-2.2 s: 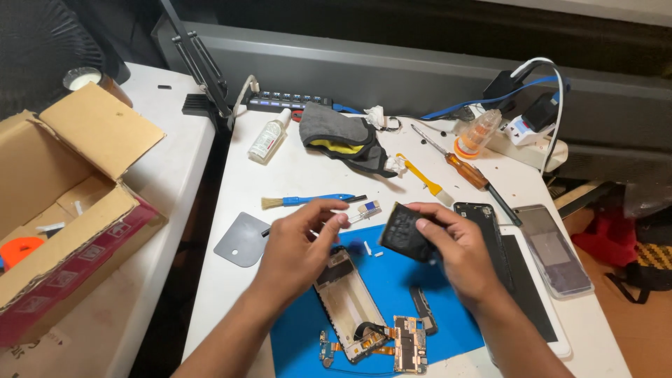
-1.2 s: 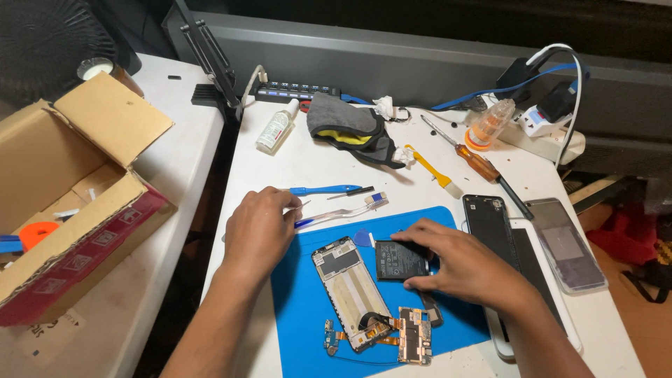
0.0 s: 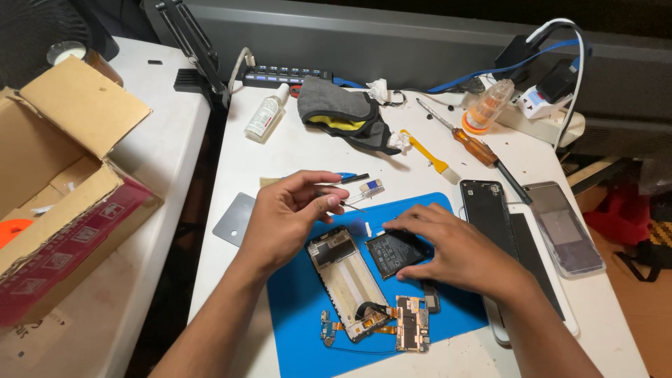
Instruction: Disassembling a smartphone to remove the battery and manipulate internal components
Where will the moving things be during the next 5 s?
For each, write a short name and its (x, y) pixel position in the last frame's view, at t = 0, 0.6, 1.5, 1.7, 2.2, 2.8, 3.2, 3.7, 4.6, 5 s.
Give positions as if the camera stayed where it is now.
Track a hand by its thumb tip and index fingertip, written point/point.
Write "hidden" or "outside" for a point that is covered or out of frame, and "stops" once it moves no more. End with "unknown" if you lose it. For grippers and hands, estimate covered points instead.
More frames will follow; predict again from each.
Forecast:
small black screwdriver: (338, 202) (319, 191) (314, 204) (308, 197) (324, 224) (319, 223) (321, 229) (325, 228) (328, 220) (333, 213)
left hand: (339, 197)/(341, 175) (330, 186)/(332, 181) (333, 212)/(331, 206) (325, 204)/(324, 200) (330, 227)/(333, 214) (326, 228)/(327, 215) (329, 237)/(329, 234) (331, 237)/(337, 229) (341, 226)/(355, 217) (340, 218)/(347, 199)
right hand: (401, 279)/(391, 228) (404, 253)/(401, 226) (399, 278)/(392, 231) (397, 275)/(390, 231) (399, 277)/(389, 227) (392, 276)/(388, 232) (368, 272)/(359, 246) (367, 276)/(355, 249) (401, 278)/(390, 235) (404, 281)/(387, 231)

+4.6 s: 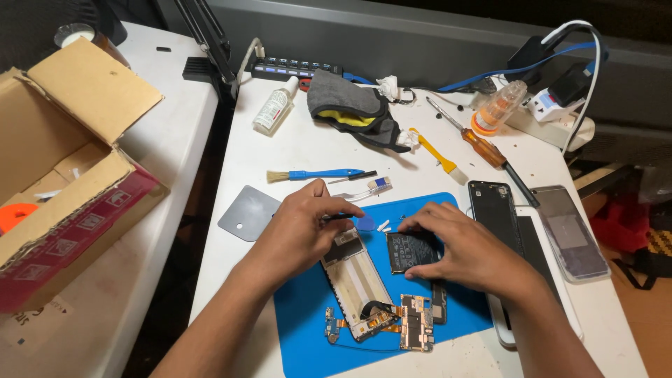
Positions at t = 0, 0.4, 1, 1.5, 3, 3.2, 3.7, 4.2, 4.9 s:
small black screwdriver: (338, 216) (344, 209) (339, 200) (323, 199) (334, 195) (326, 212) hidden hidden hidden
left hand: (350, 223)/(365, 214) (350, 214)/(357, 196) (346, 201)/(351, 186) (347, 201)/(344, 193) (342, 202)/(346, 196) (339, 224)/(338, 213) (333, 237)/(327, 227) (329, 232)/(324, 223) (332, 238)/(327, 223)
right hand: (408, 277)/(397, 233) (411, 280)/(396, 229) (424, 273)/(399, 224) (431, 270)/(407, 221) (409, 276)/(403, 228) stops

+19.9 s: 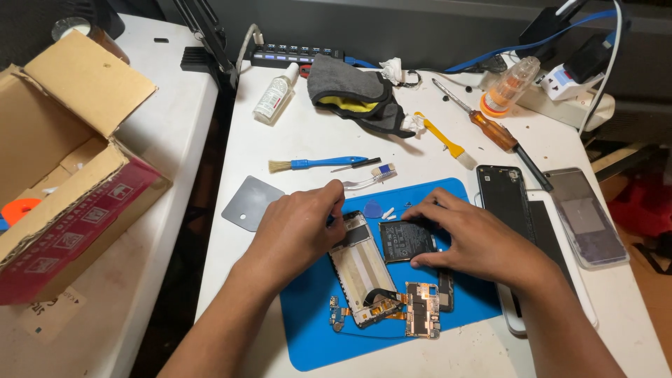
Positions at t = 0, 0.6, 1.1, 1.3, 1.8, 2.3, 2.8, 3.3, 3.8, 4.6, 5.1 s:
left hand: (336, 221)/(336, 213) (336, 225)/(335, 219) (331, 219)/(329, 211) (331, 219)/(324, 209) (328, 215)/(321, 208) (332, 211)/(319, 210) (337, 220)/(331, 214) (334, 220)/(330, 216) (336, 217)/(325, 211) (334, 213)/(324, 211) (342, 183)/(336, 190)
right hand: (415, 268)/(410, 216) (415, 265)/(409, 215) (417, 271)/(407, 219) (395, 274)/(391, 230) (389, 253)/(386, 224) (390, 251)/(384, 223) (387, 260)/(381, 231) (385, 263)/(382, 236) (388, 266)/(382, 235) (403, 265)/(397, 228) (407, 267)/(388, 227)

